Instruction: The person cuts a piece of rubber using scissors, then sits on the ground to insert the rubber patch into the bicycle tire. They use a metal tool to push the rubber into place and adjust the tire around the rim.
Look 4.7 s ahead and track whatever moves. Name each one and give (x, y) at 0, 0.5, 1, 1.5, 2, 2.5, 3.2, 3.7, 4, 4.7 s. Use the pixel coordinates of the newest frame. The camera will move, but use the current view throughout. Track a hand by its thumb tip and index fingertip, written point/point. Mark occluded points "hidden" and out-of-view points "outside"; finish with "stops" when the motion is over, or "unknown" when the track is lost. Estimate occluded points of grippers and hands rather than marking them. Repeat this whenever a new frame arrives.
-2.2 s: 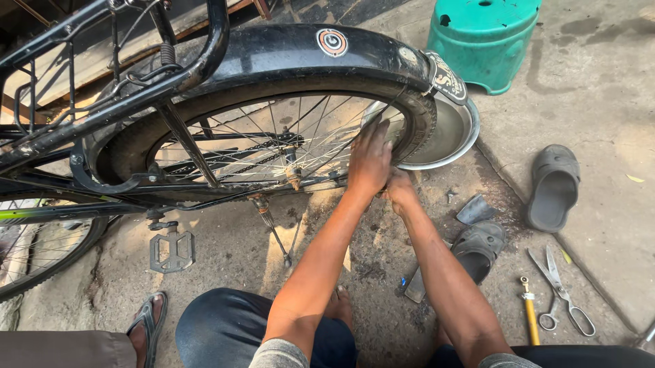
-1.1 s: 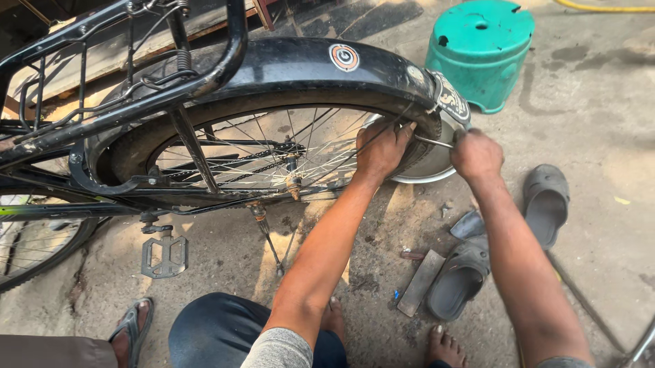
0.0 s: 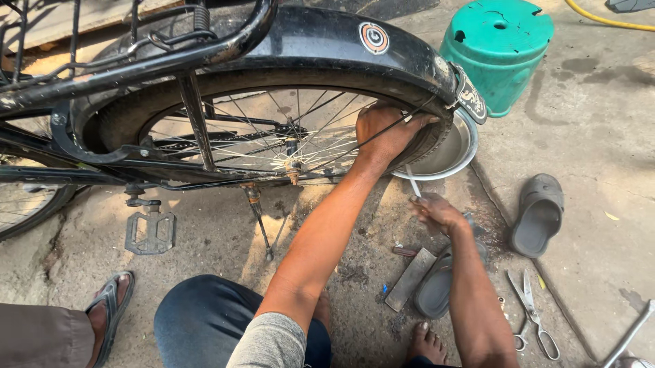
red-handled screwdriver: (419, 195) (416, 184) (413, 172) (457, 151) (407, 197) (391, 188) (366, 172) (369, 159) (407, 181) (447, 184)
left hand: (437, 119)/(408, 112) (435, 121)/(410, 111) (434, 118)/(404, 117) (434, 117)/(417, 107) (425, 121)/(401, 99) (407, 195)/(421, 156) (315, 165)/(316, 150) (306, 164)/(306, 149) (297, 163)/(301, 151) (279, 166)/(287, 154)
right hand: (412, 197)/(409, 204) (378, 163)/(376, 154) (403, 168)/(401, 172) (462, 147)/(463, 146) (401, 201)/(401, 203) (385, 179)/(372, 180) (371, 157)/(364, 165) (379, 150)/(371, 153) (398, 174)/(397, 179) (433, 175)/(432, 186)

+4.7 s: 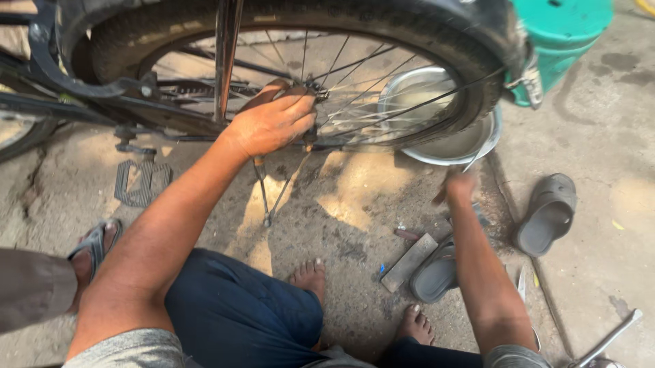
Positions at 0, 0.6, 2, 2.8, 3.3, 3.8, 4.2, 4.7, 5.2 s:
red-handled screwdriver: (463, 171) (383, 152) (421, 168) (440, 155) (438, 170) (412, 159) (401, 149) (407, 133) (487, 134)
left hand: (299, 129)/(309, 117) (295, 131)/(307, 106) (288, 131)/(302, 108) (290, 137)/(301, 104) (294, 143)/(300, 108) (299, 147)/(307, 108) stops
right hand: (450, 159)/(446, 170) (392, 145)/(385, 146) (411, 162)/(417, 161) (435, 155)/(438, 159) (430, 179)/(428, 181) (407, 152)/(399, 158) (405, 137)/(393, 143) (424, 122)/(410, 128) (483, 134)/(487, 139)

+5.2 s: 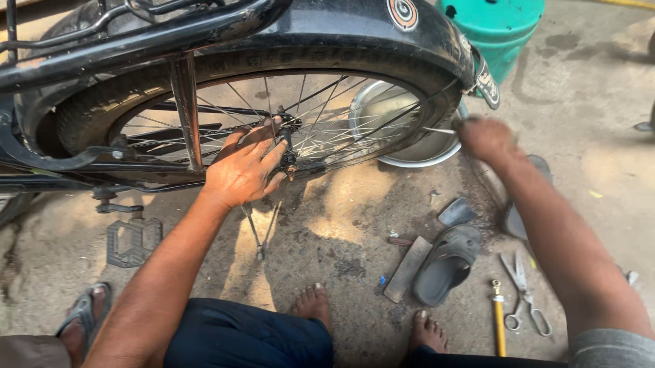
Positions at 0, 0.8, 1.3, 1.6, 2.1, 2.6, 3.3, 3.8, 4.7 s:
red-handled screwdriver: (454, 132) (443, 188) (411, 192) stops
bicycle rear wheel: (278, 131) (283, 138) (282, 133) (287, 132) (296, 129) (279, 132) (271, 134) (263, 134) (259, 136)
left hand: (282, 175)/(281, 140) (280, 172)/(277, 143) (271, 159)/(271, 140) (268, 160)/(267, 140) (312, 221)/(304, 181) (412, 121)/(398, 106) (405, 144)/(398, 128) (382, 178)/(379, 152) (383, 136)/(377, 129)
right hand: (452, 131)/(457, 134) (434, 196)/(438, 191) (431, 135)/(432, 135) (425, 123)/(435, 123) (404, 102)/(429, 92) (414, 110)/(428, 89) (398, 131)/(431, 110) (416, 126)/(422, 111) (409, 135)/(417, 116)

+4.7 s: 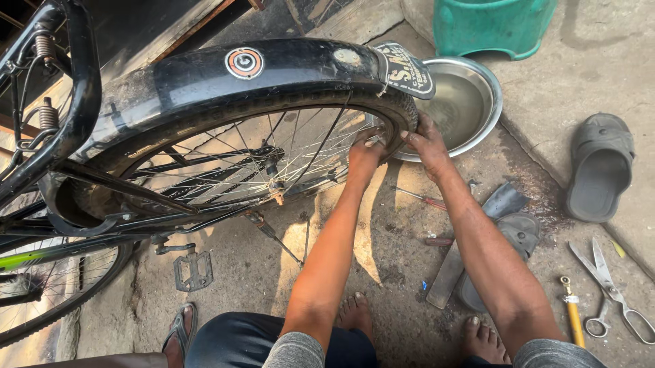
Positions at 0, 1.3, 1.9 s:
left hand: (382, 138)/(379, 131) (372, 137)/(369, 120) (369, 149)/(368, 116)
right hand: (404, 133)/(414, 109) (378, 136)/(427, 100) (379, 121)/(415, 94)

